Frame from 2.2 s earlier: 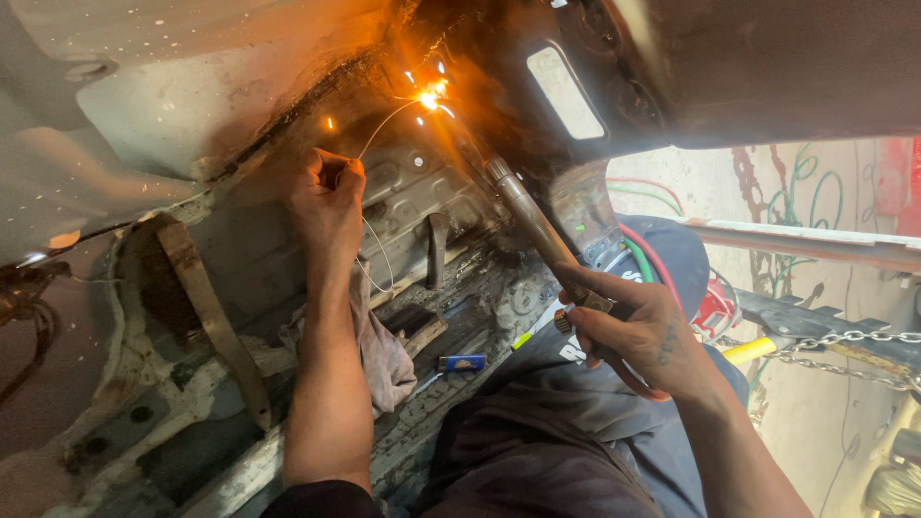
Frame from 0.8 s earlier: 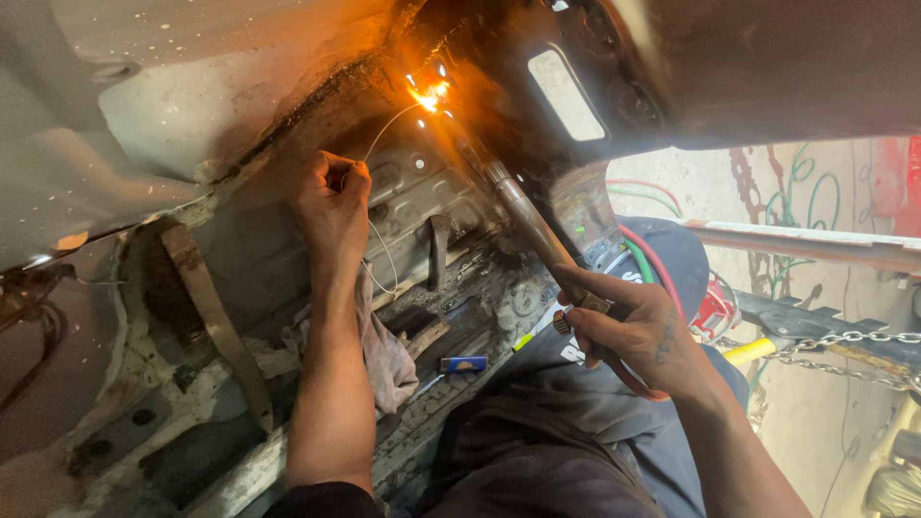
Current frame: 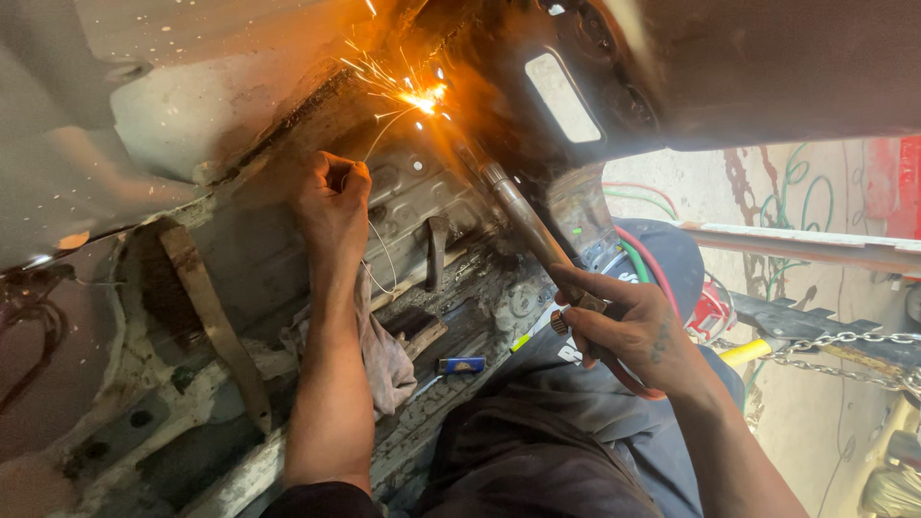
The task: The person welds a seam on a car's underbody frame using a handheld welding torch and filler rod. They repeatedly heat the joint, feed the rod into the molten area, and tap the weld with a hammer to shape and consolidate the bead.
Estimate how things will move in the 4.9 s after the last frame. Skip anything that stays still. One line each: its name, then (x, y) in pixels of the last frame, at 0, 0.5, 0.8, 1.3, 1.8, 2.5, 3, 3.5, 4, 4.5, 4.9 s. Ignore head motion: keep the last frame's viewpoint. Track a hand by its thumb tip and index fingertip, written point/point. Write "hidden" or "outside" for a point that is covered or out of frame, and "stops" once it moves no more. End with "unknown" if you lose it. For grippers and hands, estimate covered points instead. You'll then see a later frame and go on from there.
brass gas welding torch: (518, 209) (545, 224) (598, 295) (685, 314) (618, 313) (555, 344) (506, 207) (493, 219) (497, 221) stops
thin bent filler wire: (364, 163) (340, 146) (299, 139) (279, 222) (245, 238) (260, 263) (306, 243) (332, 266) (322, 257) (313, 249) (316, 240)
left hand: (358, 167)/(356, 173) (333, 142)/(331, 155) (292, 126)/(286, 140) (284, 225)/(274, 219) (250, 240)/(260, 242) (249, 269)/(268, 263) (290, 206)/(286, 185) (304, 176)/(312, 191) (293, 186)/(303, 189) (287, 183)/(301, 186) (293, 177)/(307, 181)
right hand: (567, 312)/(553, 272) (610, 357)/(596, 301) (686, 471)/(676, 395) (687, 459)/(708, 382) (651, 451)/(646, 371) (668, 473)/(631, 412) (550, 318)/(512, 265) (528, 313)/(493, 268) (535, 313)/(501, 265) (529, 312)/(496, 268) (527, 317)/(497, 273)

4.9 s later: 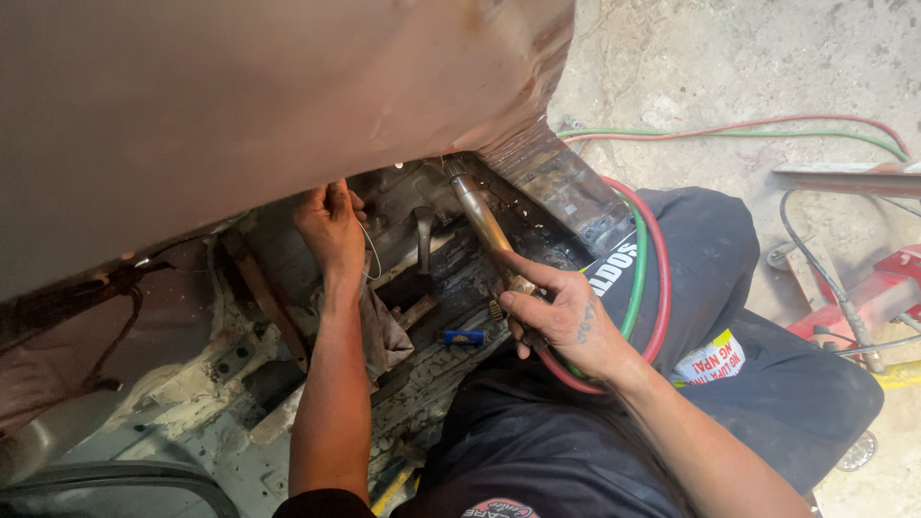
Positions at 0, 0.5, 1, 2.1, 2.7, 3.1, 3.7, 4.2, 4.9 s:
brass gas welding torch: (478, 210) (478, 204) (481, 200) (485, 196) (499, 198) (504, 199) stops
thin bent filler wire: (361, 226) (361, 220) (355, 173) (360, 164) (360, 160) (371, 158) stops
left hand: (338, 177)/(352, 179) (340, 174)/(352, 170) (350, 174)/(361, 170) (354, 166)/(363, 163) (352, 160)/(356, 161) (367, 161)/(371, 163) (369, 162)/(376, 167) stops
right hand: (501, 297)/(489, 253) (509, 290)/(496, 247) (515, 284)/(503, 246) (526, 285)/(514, 244) (536, 319)/(536, 261) stops

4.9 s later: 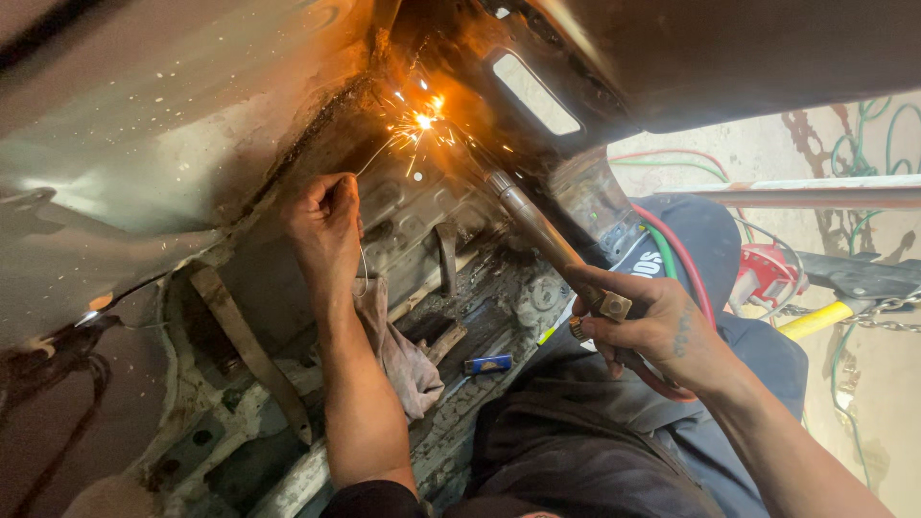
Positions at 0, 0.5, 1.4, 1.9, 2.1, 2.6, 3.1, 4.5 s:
right hand: (582, 327)/(565, 276) (581, 327)/(566, 274) (593, 314)/(570, 272) stops

